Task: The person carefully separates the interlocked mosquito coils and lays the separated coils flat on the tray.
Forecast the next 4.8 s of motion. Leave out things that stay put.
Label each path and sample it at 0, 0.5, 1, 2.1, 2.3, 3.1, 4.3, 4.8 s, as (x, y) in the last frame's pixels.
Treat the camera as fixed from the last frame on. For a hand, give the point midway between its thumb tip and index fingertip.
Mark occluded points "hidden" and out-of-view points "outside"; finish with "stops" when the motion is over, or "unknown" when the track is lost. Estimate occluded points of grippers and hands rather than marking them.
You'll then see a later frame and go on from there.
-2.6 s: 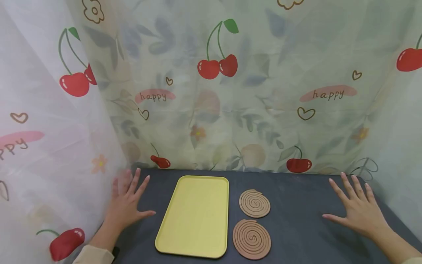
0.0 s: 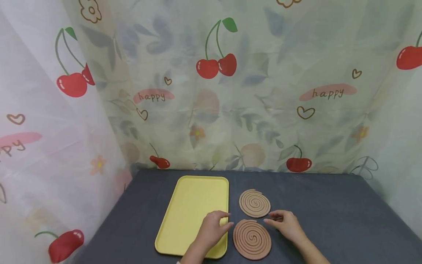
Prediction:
brown spiral mosquito coil: (252, 239) (252, 239) (252, 239) (254, 240) (254, 238) (262, 243) (251, 236) (242, 232)
brown spiral mosquito coil: (252, 239) (252, 239) (252, 239) (254, 240) (254, 238) (262, 243) (251, 236) (242, 232)
left hand: (231, 216) (244, 219) (246, 224) (243, 218) (241, 216) (245, 222) (241, 217) (239, 215)
right hand: (264, 214) (262, 217) (264, 222) (262, 224) (262, 224) (262, 222) (250, 208) (243, 206)

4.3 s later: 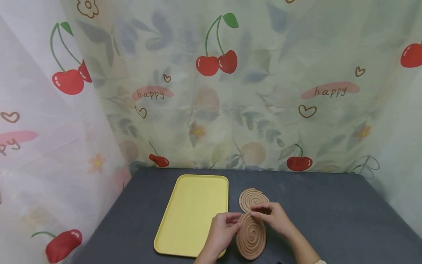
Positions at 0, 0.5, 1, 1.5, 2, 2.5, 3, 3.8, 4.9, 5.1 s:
brown spiral mosquito coil: (251, 236) (242, 233) stops
brown spiral mosquito coil: (251, 236) (243, 233) stops
right hand: (250, 208) (244, 206) (245, 210) (246, 211) (248, 213) (246, 213) (247, 213) (249, 217) stops

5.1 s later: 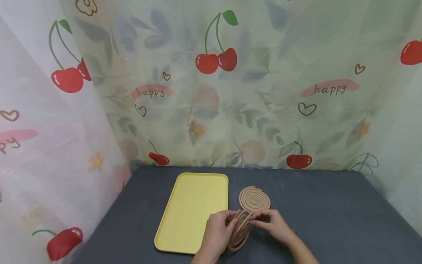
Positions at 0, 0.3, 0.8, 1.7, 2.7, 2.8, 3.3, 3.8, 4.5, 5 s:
brown spiral mosquito coil: (239, 230) (239, 230) (239, 231) (239, 231) (237, 230) (237, 230) (238, 230) (238, 230) (235, 227) (224, 217)
brown spiral mosquito coil: (241, 232) (241, 232) (241, 231) (241, 232) (241, 232) (241, 232) (242, 232) (243, 230) (248, 227) (251, 225)
left hand: (238, 214) (238, 215) (238, 214) (237, 217) (234, 217) (234, 217) (235, 217) (233, 215) (225, 209) (213, 200)
right hand: (250, 218) (250, 217) (250, 217) (250, 218) (248, 221) (248, 221) (248, 221) (253, 221) (259, 217) (262, 216)

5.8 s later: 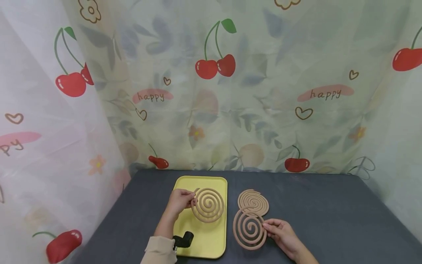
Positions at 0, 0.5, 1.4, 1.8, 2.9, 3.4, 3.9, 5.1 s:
brown spiral mosquito coil: (208, 205) (202, 197) (192, 190) (188, 188) (184, 187) stops
left hand: (196, 192) (190, 186) (180, 182) (177, 182) (173, 182) (173, 181) (173, 182) (172, 184)

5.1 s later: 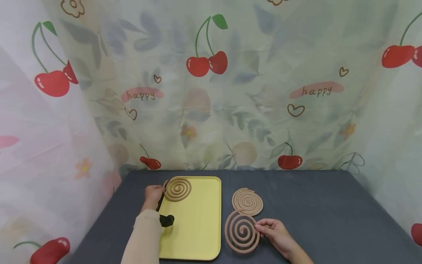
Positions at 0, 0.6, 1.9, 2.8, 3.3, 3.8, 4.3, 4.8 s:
brown spiral mosquito coil: (243, 231) (233, 215) (215, 193) (210, 189) (208, 190) stops
right hand: (253, 222) (244, 207) (226, 187) (220, 187) stops

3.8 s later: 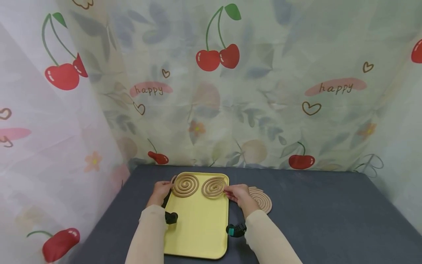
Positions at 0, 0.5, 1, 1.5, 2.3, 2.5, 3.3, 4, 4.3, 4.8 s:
left hand: (174, 182) (174, 182) (174, 182) (173, 182) (175, 170) (180, 168) (206, 168) (223, 172) (228, 176) (237, 180)
right hand: (224, 185) (224, 185) (225, 184) (227, 182) (241, 180) (244, 180) (253, 184) (262, 185) (266, 188) (266, 193)

